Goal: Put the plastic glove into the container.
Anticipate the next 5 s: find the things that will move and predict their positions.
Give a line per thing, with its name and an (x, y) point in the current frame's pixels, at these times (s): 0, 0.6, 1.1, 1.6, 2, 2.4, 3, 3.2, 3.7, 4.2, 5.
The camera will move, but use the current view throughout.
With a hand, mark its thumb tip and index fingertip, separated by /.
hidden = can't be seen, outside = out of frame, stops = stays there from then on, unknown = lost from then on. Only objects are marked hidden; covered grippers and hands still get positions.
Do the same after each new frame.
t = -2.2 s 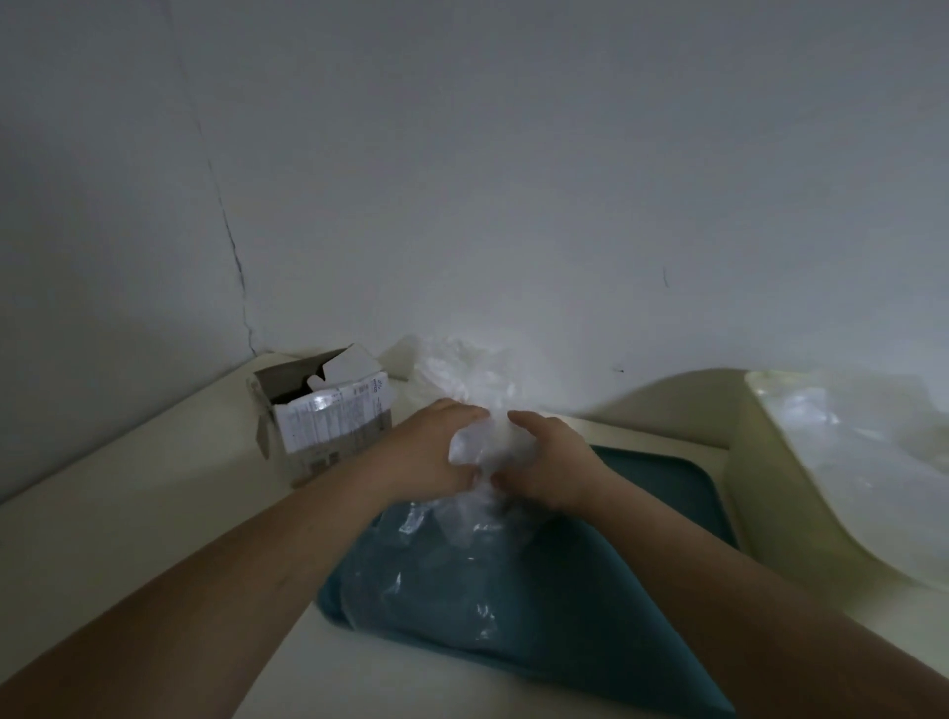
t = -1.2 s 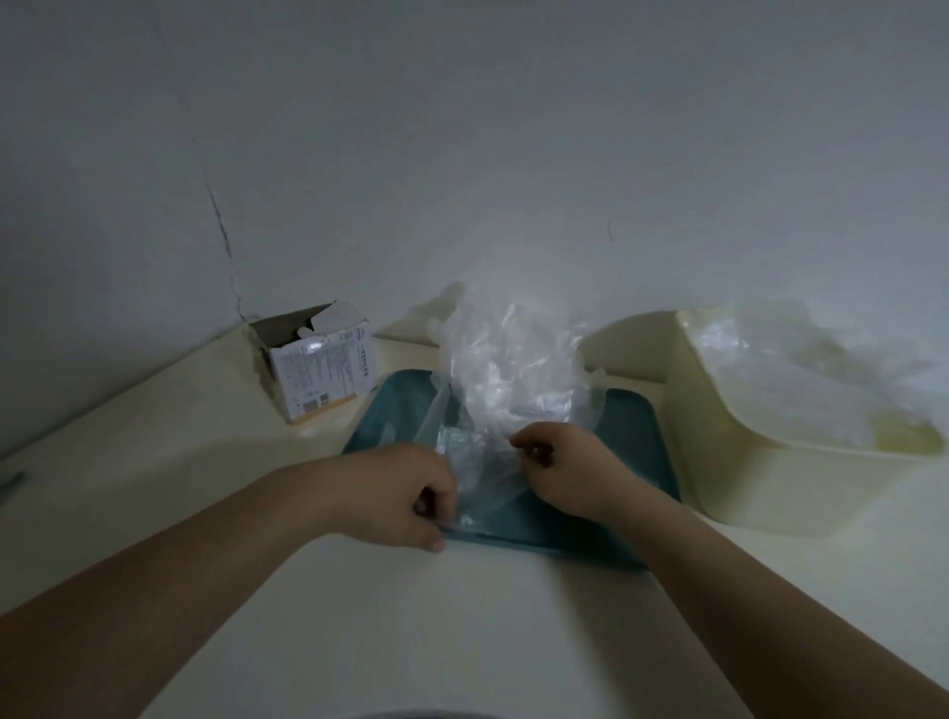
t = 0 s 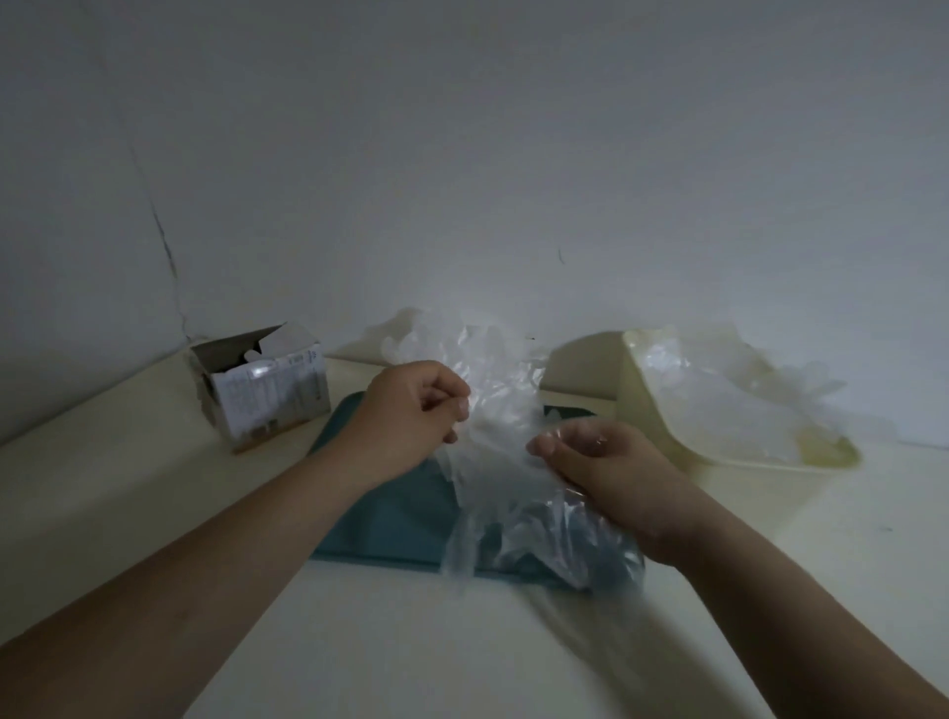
clear plastic glove: (526, 497) (545, 548) (514, 447) (516, 442) (518, 440) (504, 440) (521, 434) (520, 441) (524, 419) (730, 362) (707, 375)
clear plastic glove: hidden (493, 451) (466, 449) (459, 423) (455, 429) (460, 450) (480, 443) (472, 435) (462, 433) (617, 368) (673, 373)
left hand: (460, 405)/(466, 399) (479, 449)/(481, 456) (453, 389)/(465, 394) (416, 319)/(477, 377) (435, 354)/(450, 361) (479, 384)/(496, 376) (487, 417)/(509, 421) (467, 359)/(510, 396) (459, 375)/(482, 375) (628, 340)/(623, 347) (611, 374)/(601, 395)
right hand: (537, 440)/(535, 467) (506, 507)/(515, 525) (503, 404)/(497, 404) (515, 384)/(508, 400) (515, 390)/(505, 402) (492, 397)/(482, 399) (527, 366)/(527, 375) (525, 377)/(536, 368) (553, 328)/(522, 365) (718, 323)/(715, 342) (646, 415)/(636, 408)

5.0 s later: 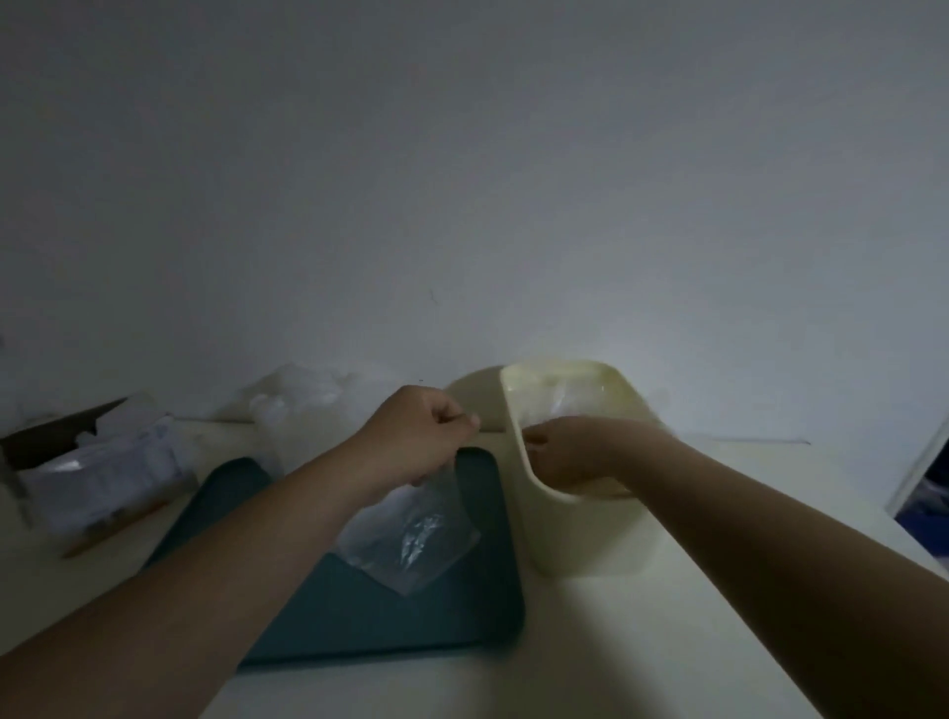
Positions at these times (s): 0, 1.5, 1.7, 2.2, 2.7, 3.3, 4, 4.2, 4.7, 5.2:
clear plastic glove: (408, 534) (292, 597) (310, 620) (355, 622) (304, 607) (326, 590) (540, 424) (590, 412) (634, 426) (634, 426)
clear plastic glove: hidden hidden hidden (364, 487) (339, 497) (347, 552) (392, 450) (417, 430) (568, 390) (550, 405)
left hand: (476, 417)/(468, 439) (336, 509)/(340, 513) (346, 495)/(352, 518) (363, 485)/(370, 474) (329, 460)/(351, 468) (342, 475)/(365, 474) (403, 399)/(406, 404) (426, 370)/(428, 370) (571, 333)/(570, 330) (530, 361)/(525, 354)
right hand: (525, 449)/(521, 441) (358, 506)/(371, 469) (361, 514)/(351, 529) (393, 513)/(387, 538) (384, 520)/(385, 528) (410, 501)/(411, 529) (576, 318)/(569, 330) (586, 346)/(580, 353) (631, 326)/(632, 296) (541, 404)/(541, 370)

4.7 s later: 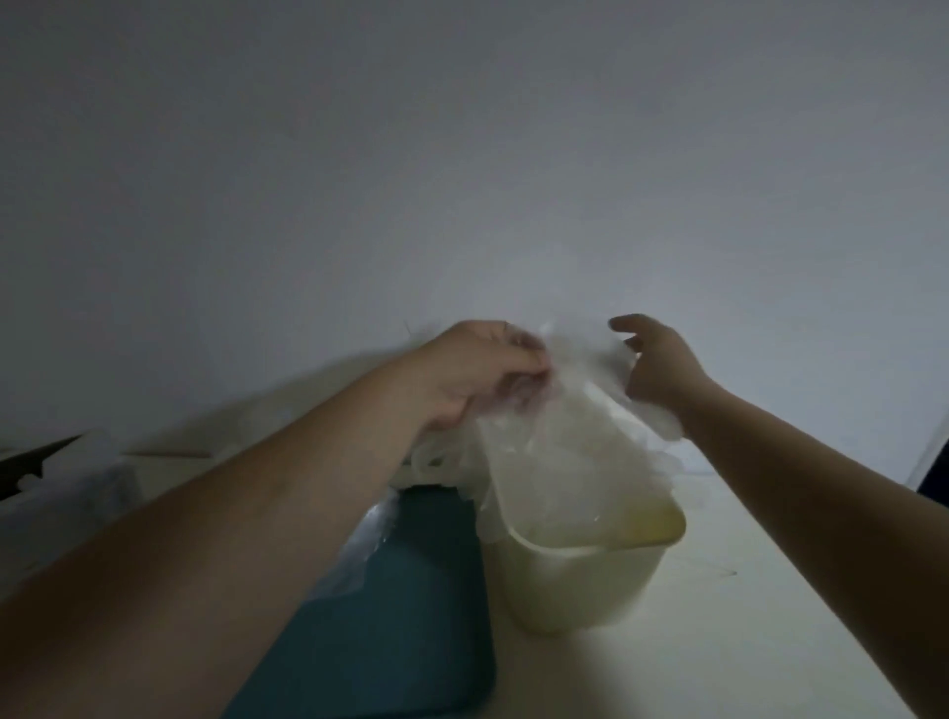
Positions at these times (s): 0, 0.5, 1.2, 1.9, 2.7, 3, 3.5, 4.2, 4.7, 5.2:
clear plastic glove: (541, 430) (525, 443) (552, 443) hidden hidden hidden hidden hidden hidden hidden
clear plastic glove: hidden hidden hidden (346, 530) (281, 561) (294, 566) (287, 546) (369, 546) (352, 596) (349, 599)
clear plastic glove: hidden hidden hidden hidden hidden hidden hidden (288, 586) (254, 547) (250, 573)
left hand: (544, 371)/(543, 367) (505, 397)/(500, 390) (518, 448)/(522, 459) (313, 560)/(328, 530) (298, 513)/(285, 534) (258, 433)/(313, 486) (265, 470)/(271, 479) (282, 607)/(294, 574) (250, 495)/(244, 497) (244, 454)/(259, 481)
right hand: (608, 361)/(609, 330) (514, 444)/(516, 406) (520, 488)/(525, 479) (357, 476)/(353, 471) (287, 540)/(304, 438) (329, 497)/(347, 503) (369, 427)/(341, 472) (349, 472)/(362, 502) (315, 531)/(303, 534) (308, 511)/(321, 521)

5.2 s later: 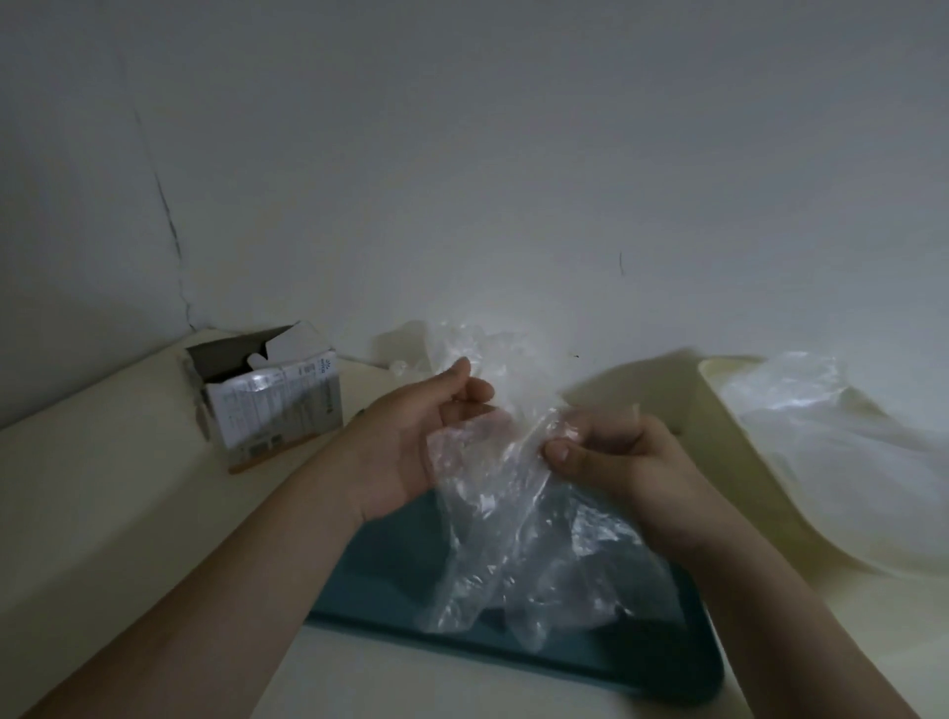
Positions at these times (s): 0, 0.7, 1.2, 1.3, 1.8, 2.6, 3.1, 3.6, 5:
clear plastic glove: (578, 549) (564, 527) (640, 492) (682, 459) (855, 452) (901, 526) hidden hidden hidden
clear plastic glove: (482, 497) (468, 481) (508, 500) (526, 488) (732, 399) (798, 431) (775, 434) hidden hidden
clear plastic glove: hidden hidden hidden hidden hidden hidden hidden (541, 454) (520, 472)
left hand: (479, 373)/(493, 405) (464, 402)/(467, 384) (527, 423)/(545, 423) (539, 407)/(562, 409) (748, 285)/(781, 310) (768, 366)/(783, 361) (684, 376)/(695, 366) (516, 482)/(519, 441) (490, 388)/(499, 401)
right hand: (549, 448)/(546, 460) (566, 425)/(555, 435) (648, 348)/(636, 358) (737, 313)/(720, 326) (860, 364)/(863, 390) (839, 432)/(809, 364) (745, 503)/(729, 471) (635, 432)/(603, 428) (563, 395)/(567, 436)

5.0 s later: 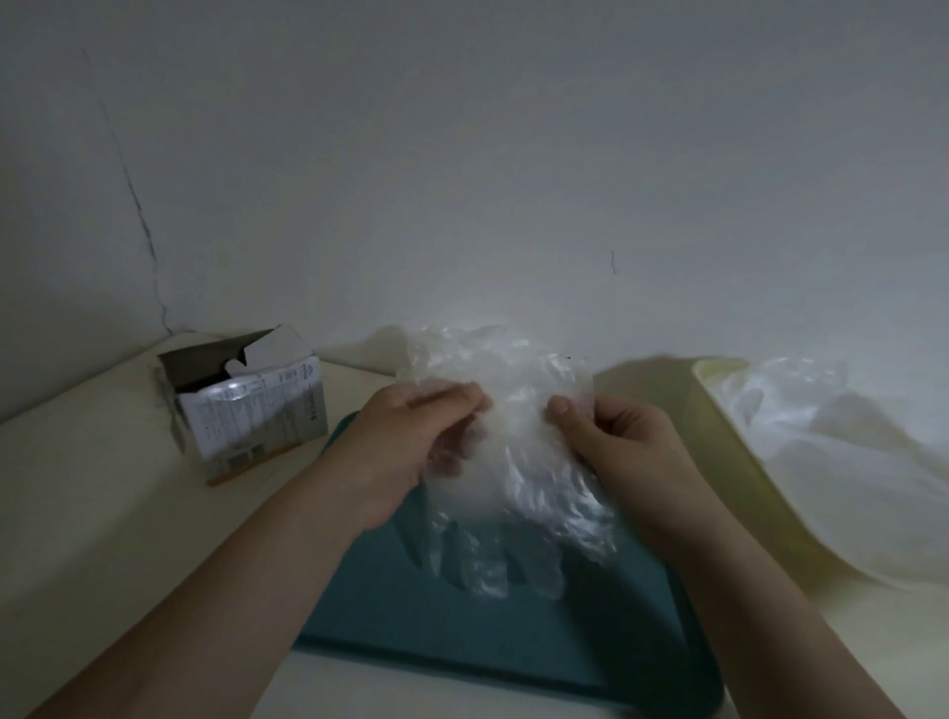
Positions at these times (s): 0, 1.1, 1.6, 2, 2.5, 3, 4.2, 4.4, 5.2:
clear plastic glove: (512, 482) (585, 515) (574, 493) (605, 459) (884, 448) (893, 507) hidden hidden hidden
clear plastic glove: hidden (458, 557) (475, 542) (491, 545) outside (929, 441) (905, 474) (905, 474) hidden
left hand: (479, 395)/(489, 409) (524, 474)/(521, 475) (534, 442)/(524, 437) (491, 401)/(490, 397) (768, 384)/(780, 388) (828, 374)/(816, 354) (493, 493)/(491, 482) (493, 471)/(495, 483) (454, 344)/(504, 388)
right hand: (555, 401)/(560, 443) (568, 436)/(553, 401) (539, 432)/(521, 432) (641, 346)/(633, 388) (897, 332)/(898, 364) outside (649, 438)/(629, 444) (585, 461)/(553, 433) (563, 413)/(565, 439)

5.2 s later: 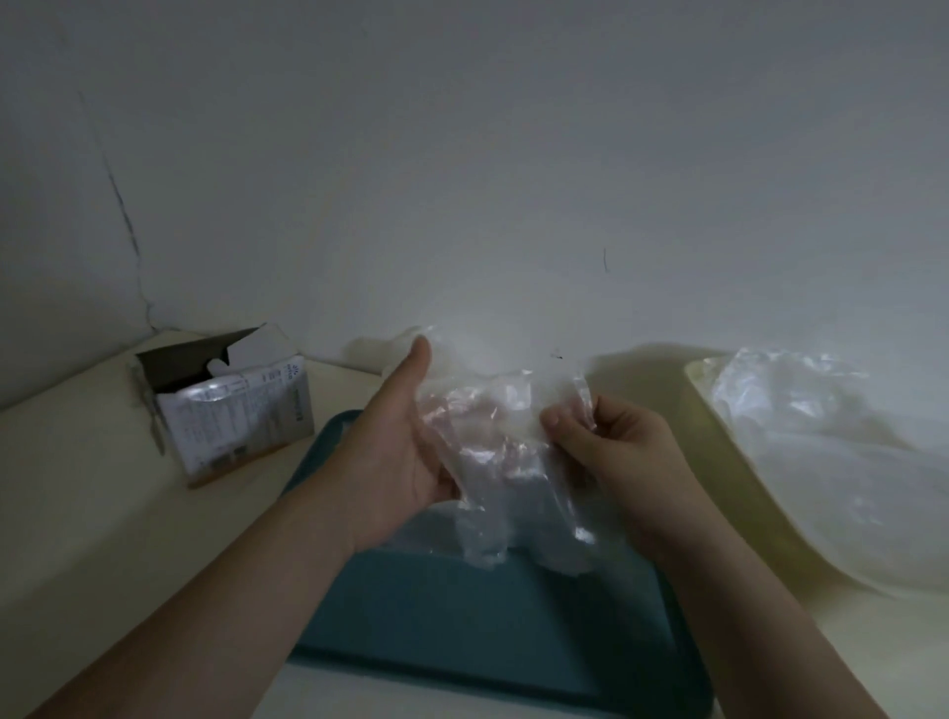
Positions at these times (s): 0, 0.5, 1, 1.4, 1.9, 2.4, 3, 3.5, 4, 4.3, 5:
clear plastic glove: (512, 467) (556, 502) (574, 450) (851, 456) (868, 494) (941, 554) hidden hidden hidden hidden hidden
clear plastic glove: (474, 467) (481, 494) (439, 472) (561, 431) (828, 416) (732, 458) (752, 431) (821, 449) stops
clear plastic glove: hidden hidden hidden hidden hidden hidden (530, 525) (495, 497) (445, 520) (448, 500) (494, 560)
left hand: (440, 344)/(493, 389) (492, 409)/(488, 411) (458, 400)/(475, 408) (565, 376)/(581, 383) (876, 290)/(912, 288) (780, 382)/(784, 357) (679, 393)/(690, 380) (501, 542)/(489, 510) (466, 432)/(486, 427) (469, 412)/(482, 388) (517, 495)/(516, 422)
right hand: (552, 415)/(555, 441) (556, 415)/(557, 445) (618, 349)/(602, 388) (907, 301)/(901, 326) (863, 384)/(843, 375) (876, 415)/(829, 369) (740, 501)/(729, 479) (608, 429)/(575, 421) (549, 478)/(519, 389) (500, 525)/(505, 405) (517, 501)/(513, 508)

